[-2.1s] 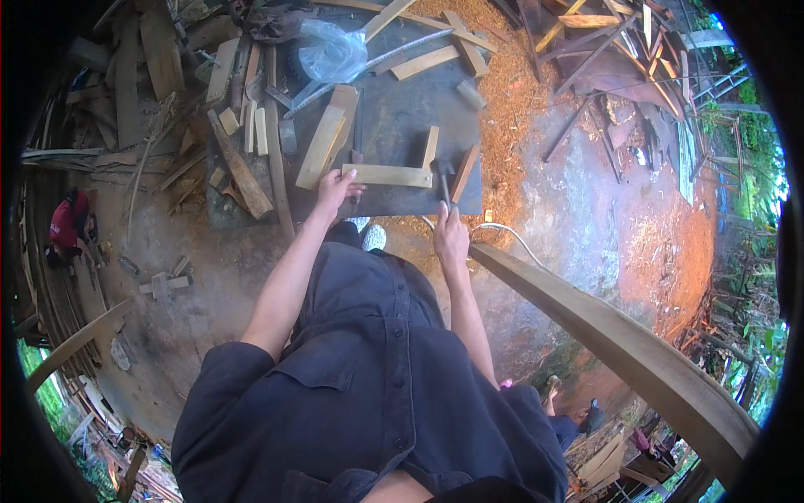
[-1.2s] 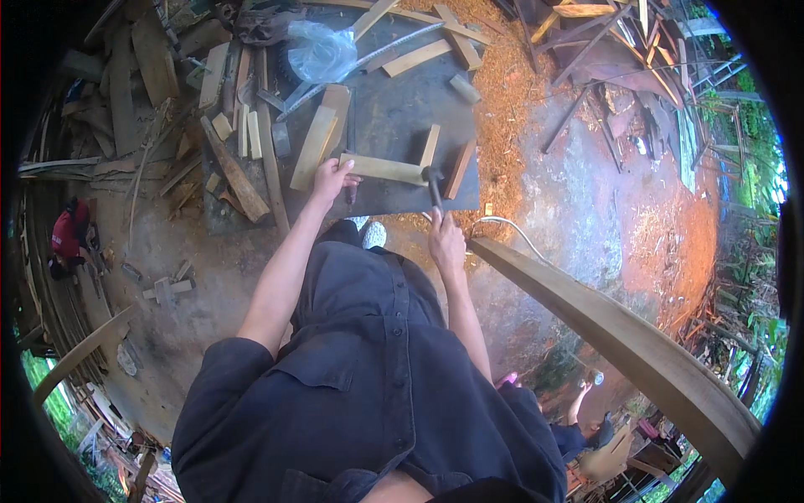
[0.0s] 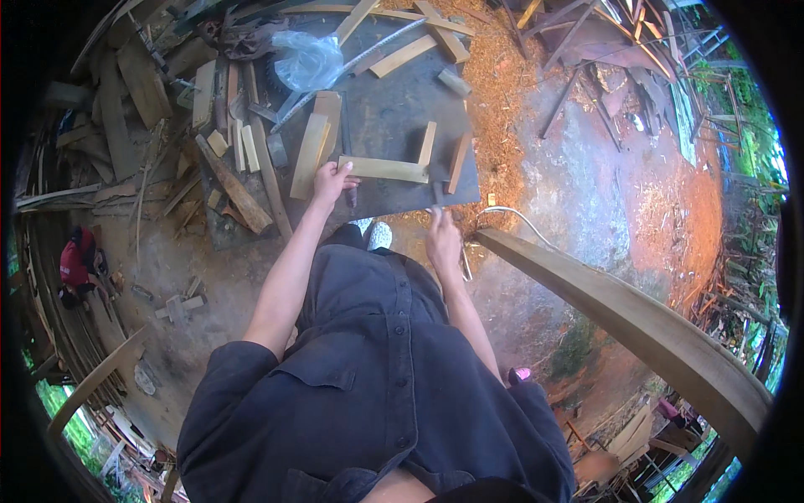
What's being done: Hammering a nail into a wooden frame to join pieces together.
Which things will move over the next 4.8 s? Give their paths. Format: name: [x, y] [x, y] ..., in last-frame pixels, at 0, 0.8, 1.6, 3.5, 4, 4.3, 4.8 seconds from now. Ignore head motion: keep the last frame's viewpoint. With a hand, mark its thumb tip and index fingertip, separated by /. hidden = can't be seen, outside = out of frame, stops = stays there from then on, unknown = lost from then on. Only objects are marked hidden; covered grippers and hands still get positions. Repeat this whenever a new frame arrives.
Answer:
claw hammer with wooden handle: [438, 201] [447, 196] [436, 189] [398, 167] stops
L-shaped wooden frame piece: [386, 170] [383, 169] [371, 162] [441, 213] [451, 248] [455, 270] [482, 298]
left hand: [349, 163]/[349, 166] [347, 161]/[345, 164] [336, 148]/[336, 146] [403, 253]/[423, 209] [396, 287]/[418, 259] [403, 296]/[432, 266] [426, 323]/[454, 299]
right hand: [437, 207]/[442, 216] [438, 206]/[440, 214] [432, 191]/[436, 205] [477, 223]/[515, 205] [472, 243]/[522, 233] [476, 269]/[533, 260] [508, 307]/[549, 297]

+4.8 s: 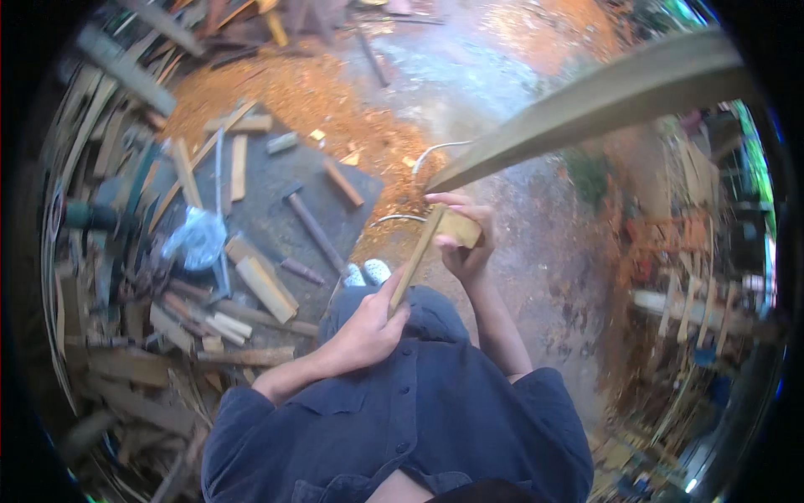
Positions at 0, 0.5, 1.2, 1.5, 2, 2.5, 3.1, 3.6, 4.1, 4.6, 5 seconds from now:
claw hammer with wooden handle: [317, 231] [317, 231] [317, 231] [317, 231] [317, 231] [317, 231] [306, 229] [299, 229] [350, 162] [566, 455] [541, 502]
L-shaped wooden frame piece: [417, 257] [470, 292] [489, 297] [481, 291] [468, 283] [456, 278] [477, 284] [463, 283] [458, 305] [464, 291] [452, 299]
left hand: [409, 309]/[411, 273] [429, 314]/[456, 291] [438, 309]/[469, 295] [431, 305]/[464, 290] [419, 300]/[452, 285] [415, 298]/[446, 281] [328, 233]/[301, 225] [318, 233]/[308, 243] [358, 202]/[339, 196] [516, 372]/[552, 382] [495, 426]/[540, 425]
right hand: [429, 245]/[454, 202] [508, 287]/[512, 276] [528, 309]/[537, 294] [512, 296]/[529, 287] [503, 282]/[513, 275] [491, 269]/[498, 267] [515, 264]/[523, 271] [498, 261]/[506, 266] [488, 263]/[496, 272] [476, 256]/[485, 262] [471, 256]/[482, 256]

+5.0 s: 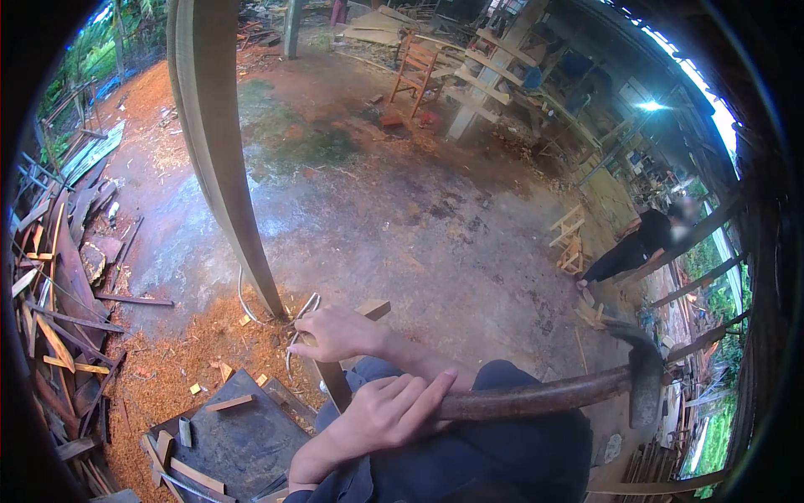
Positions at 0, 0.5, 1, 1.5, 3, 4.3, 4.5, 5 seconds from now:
claw hammer with wooden handle: [540, 399] [543, 375] [517, 359] [464, 284] [533, 231] [577, 290] [551, 256] [512, 246]
L-shaped wooden frame piece: [332, 375] [335, 380] [330, 371] [416, 328] [402, 285] [360, 345] [354, 344] [342, 336]
left hand: [438, 405]/[452, 369] [457, 416]/[458, 381] [433, 377]/[430, 353] [412, 342]/[388, 323] [427, 313]/[430, 276] [506, 368]/[497, 365] [494, 340]/[482, 350] [427, 287]/[435, 263]
right hand: [295, 349]/[306, 331] [293, 352]/[310, 337] [293, 347]/[310, 333] [414, 299]/[385, 271] [392, 264]/[390, 254] [303, 339]/[309, 320] stops

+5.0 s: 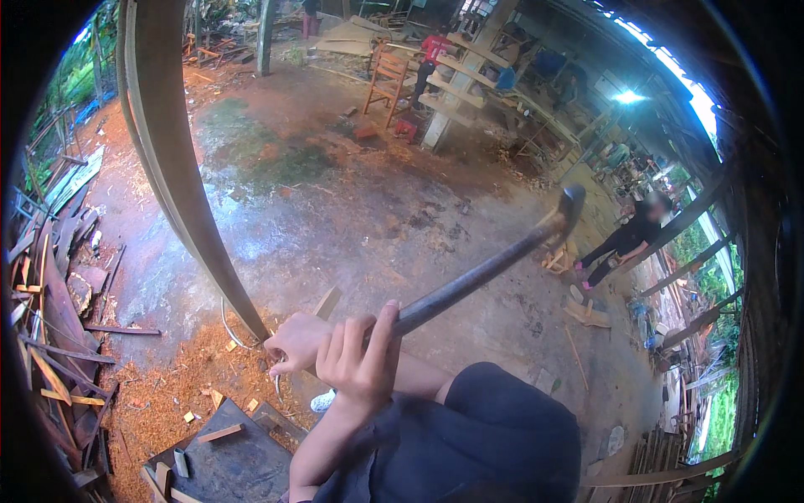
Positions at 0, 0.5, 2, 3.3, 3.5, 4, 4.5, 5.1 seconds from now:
claw hammer with wooden handle: [467, 284] [510, 310] [531, 273] [279, 333] [260, 358] [222, 371] [324, 270] [390, 270]
L-shaped wooden frame piece: [317, 367] [328, 367] [328, 366] [337, 423] [318, 430] [280, 448] [259, 467] [259, 462]
left hand: [389, 322]/[393, 300] [436, 344]/[430, 325] [434, 306]/[440, 292] [275, 399]/[259, 395] [272, 415]/[224, 426] [275, 451]/[270, 433] [261, 465]/[244, 462] [261, 460]/[256, 461]
right hand: [276, 372]/[283, 353] [278, 369]/[284, 351] [281, 370]/[288, 351] [287, 356]/[262, 347] [257, 360]/[247, 352] [223, 365]/[212, 363] [310, 269]/[310, 268] [391, 269]/[390, 269]

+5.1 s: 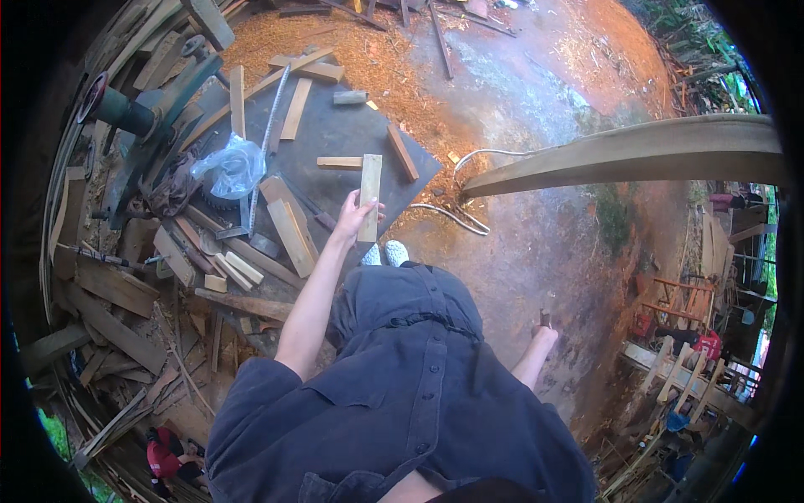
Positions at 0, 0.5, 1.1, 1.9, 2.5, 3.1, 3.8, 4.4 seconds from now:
claw hammer with wooden handle: [545, 327] [545, 347] [515, 275] [402, 178] [398, 173] [431, 188] [530, 307] [531, 329]
L-shaped wooden frame piece: [369, 195] [372, 202] [369, 203] [372, 193] [371, 191] [368, 194] [352, 174] [351, 187]
left hand: [374, 198]/[368, 190] [369, 202]/[365, 199] [371, 202]/[374, 222] [378, 201]/[382, 221] [377, 200]/[379, 217] [372, 200]/[378, 211] [357, 207]/[345, 195] [345, 210]/[353, 179]
right hand: [547, 328]/[546, 327] [545, 338]/[546, 339] [526, 259]/[516, 262] [411, 188]/[418, 200] [408, 185]/[417, 190] [440, 198]/[444, 208] [502, 309]/[499, 318] [519, 320]/[519, 328]

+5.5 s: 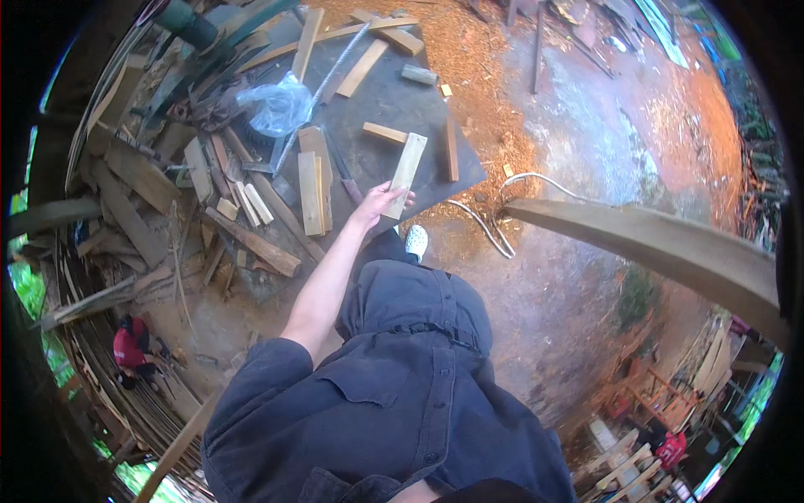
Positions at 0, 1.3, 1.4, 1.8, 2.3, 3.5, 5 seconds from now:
claw hammer with wooden handle: hidden hidden hidden hidden hidden [516, 307] [419, 128]
L-shaped wooden frame piece: [406, 174] [354, 174] stops
left hand: [403, 185]/[409, 183] [338, 189]/[333, 169] [336, 193]/[328, 172] [283, 242]/[276, 241] [265, 188]/[261, 182] [300, 115]/[296, 115] [343, 211]/[345, 200]
right hand: [531, 364]/[541, 372] [543, 189]/[557, 188] [538, 189]/[552, 187] [514, 190]/[529, 187] [535, 230]/[550, 234] [508, 313]/[513, 323] [411, 134]/[429, 135]

